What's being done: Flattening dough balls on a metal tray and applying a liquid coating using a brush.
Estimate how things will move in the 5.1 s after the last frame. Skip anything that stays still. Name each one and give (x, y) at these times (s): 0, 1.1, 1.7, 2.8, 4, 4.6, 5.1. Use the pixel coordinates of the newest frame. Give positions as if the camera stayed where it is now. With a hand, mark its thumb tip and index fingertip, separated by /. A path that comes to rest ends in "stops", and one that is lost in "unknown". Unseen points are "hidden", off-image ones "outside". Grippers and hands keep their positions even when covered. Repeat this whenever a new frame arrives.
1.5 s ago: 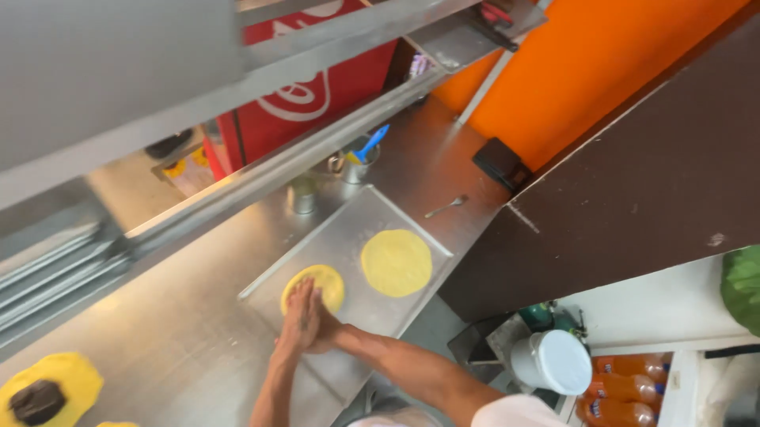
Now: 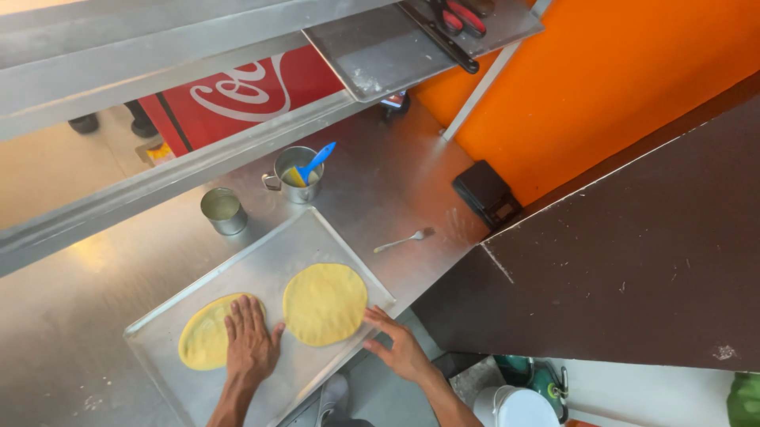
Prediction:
rectangular metal baking tray: (261, 330) (272, 318) stops
left hand: (280, 320)/(251, 297) (233, 340)/(221, 305) (225, 323)/(220, 288) (127, 377)/(103, 346) (210, 362)/(207, 328) (225, 385)/(221, 347) (242, 382)/(238, 349)
right hand: (362, 342)/(360, 317) (204, 340)/(221, 303) (194, 318)/(217, 286) (151, 357)/(183, 307) (196, 385)/(212, 336) (198, 407)/(214, 351) (229, 403)/(227, 352)

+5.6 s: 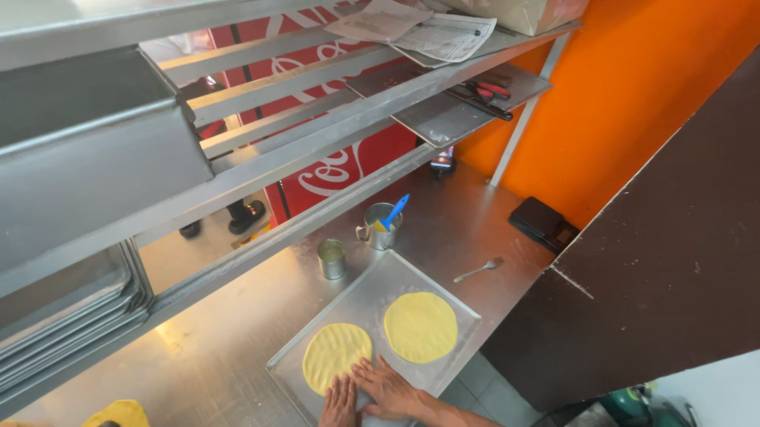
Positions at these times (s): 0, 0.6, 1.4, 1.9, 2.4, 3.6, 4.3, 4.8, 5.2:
left hand: (367, 409)/(353, 375) (349, 409)/(332, 374) (370, 424)/(347, 377) (398, 403)/(368, 360) (369, 407)/(347, 364) outside/(343, 388) (335, 369)/(321, 341) (328, 358)/(317, 334) (319, 359)/(314, 333)
right hand: (363, 413)/(350, 374) (372, 393)/(360, 363) (370, 415)/(353, 374) (384, 390)/(362, 352) (360, 396)/(347, 363) (346, 424)/(344, 386) (318, 363)/(342, 331) (326, 352)/(346, 324) (317, 352)/(327, 324)

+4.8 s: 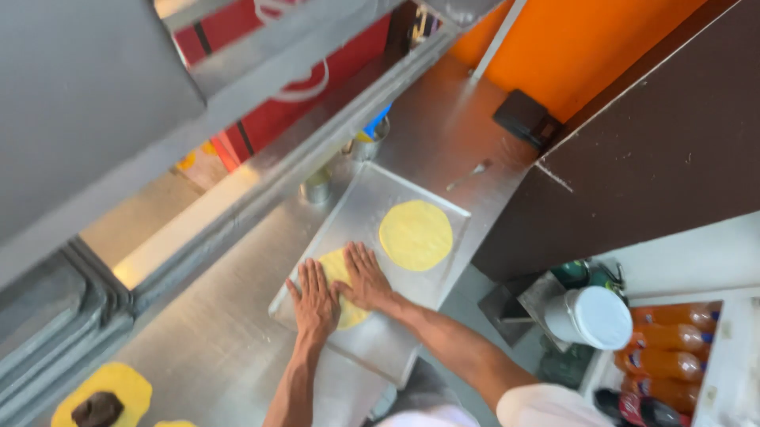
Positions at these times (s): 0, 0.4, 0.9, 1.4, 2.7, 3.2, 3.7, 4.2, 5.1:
left hand: (336, 287)/(318, 265) (326, 289)/(315, 264) (282, 311)/(253, 293) (270, 359)/(241, 339) (373, 341)/(361, 310) (393, 327)/(375, 299) (373, 276)/(360, 251) (396, 290)/(375, 263) (403, 334)/(375, 304)
right hand: (334, 282)/(347, 250) (322, 282)/(326, 253) (299, 299)/(309, 261) (284, 320)/(301, 278) (369, 345)/(366, 302) (385, 331)/(377, 294) (417, 331)/(417, 305) (429, 329)/(430, 306) (392, 323)/(380, 295)

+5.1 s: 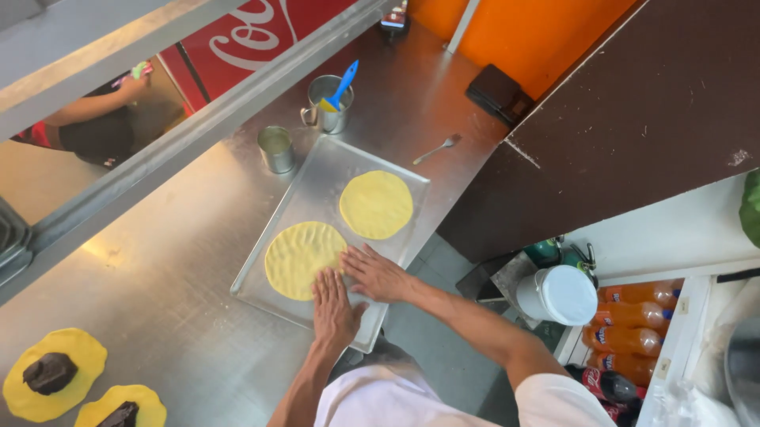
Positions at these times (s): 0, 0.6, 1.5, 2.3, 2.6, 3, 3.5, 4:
left hand: (365, 304)/(336, 274) (345, 314)/(327, 280) (301, 298)/(288, 271) (300, 281)/(281, 257) (301, 306)/(292, 277) (306, 318)/(300, 287) (314, 319)/(307, 292) (309, 263)/(301, 235)
right hand: (351, 291)/(340, 264) (337, 310)/(326, 277) (311, 317)/(311, 283) (305, 298)/(304, 264) (293, 307)/(291, 273) (301, 322)/(301, 287) (315, 316)/(318, 282) (300, 287)/(320, 256)

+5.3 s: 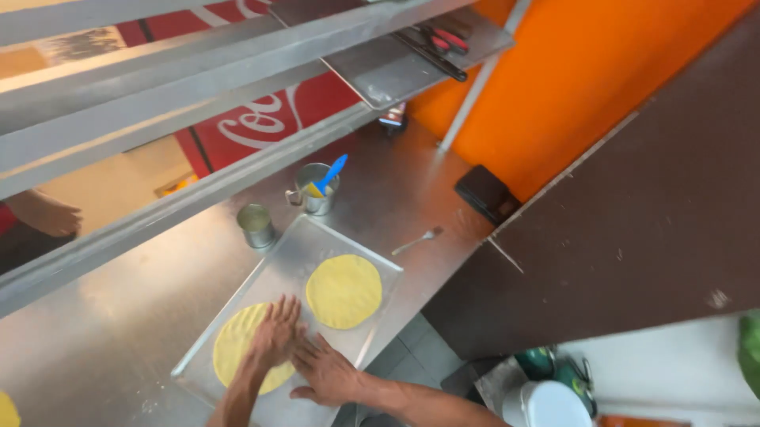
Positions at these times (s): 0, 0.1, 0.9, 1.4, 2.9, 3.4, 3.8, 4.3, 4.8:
left hand: (307, 329)/(302, 304) (310, 334)/(302, 310) (279, 366)/(246, 346) (288, 351)/(249, 342) (289, 416)/(272, 381) (269, 402)/(254, 365) (249, 396)/(236, 359) (272, 415)/(265, 375) (262, 348)/(247, 320)
right hand: (294, 399)/(293, 357) (300, 404)/(293, 363) (282, 358)/(278, 340) (289, 341)/(285, 318) (275, 420)/(272, 377) (278, 392)/(283, 357) (273, 397)/(281, 354) (269, 409)/(277, 368) (259, 355)/(289, 325)

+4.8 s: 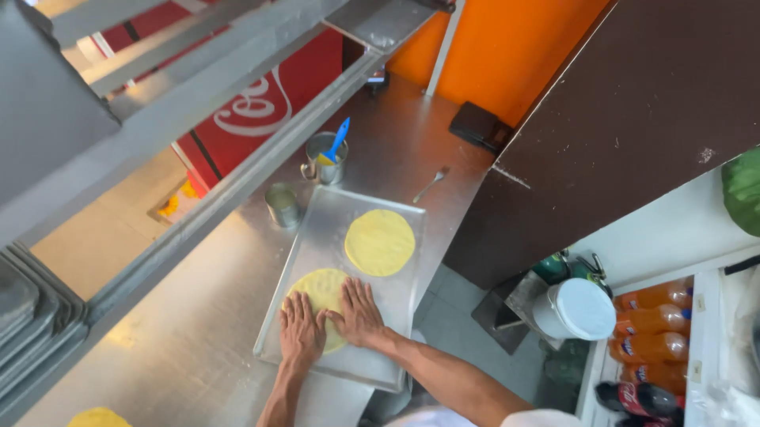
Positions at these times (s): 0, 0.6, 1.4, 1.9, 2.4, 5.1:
left hand: (323, 309)/(301, 290) (333, 292)/(324, 268) (418, 267)/(396, 250) (428, 279)/(405, 255) (376, 231)/(356, 221) (341, 341)/(338, 336)
right hand: (328, 312)/(343, 283) (342, 353)/(339, 324) (418, 256)/(406, 235) (413, 263)/(402, 241) (415, 209)/(407, 200) (432, 190)/(423, 186)

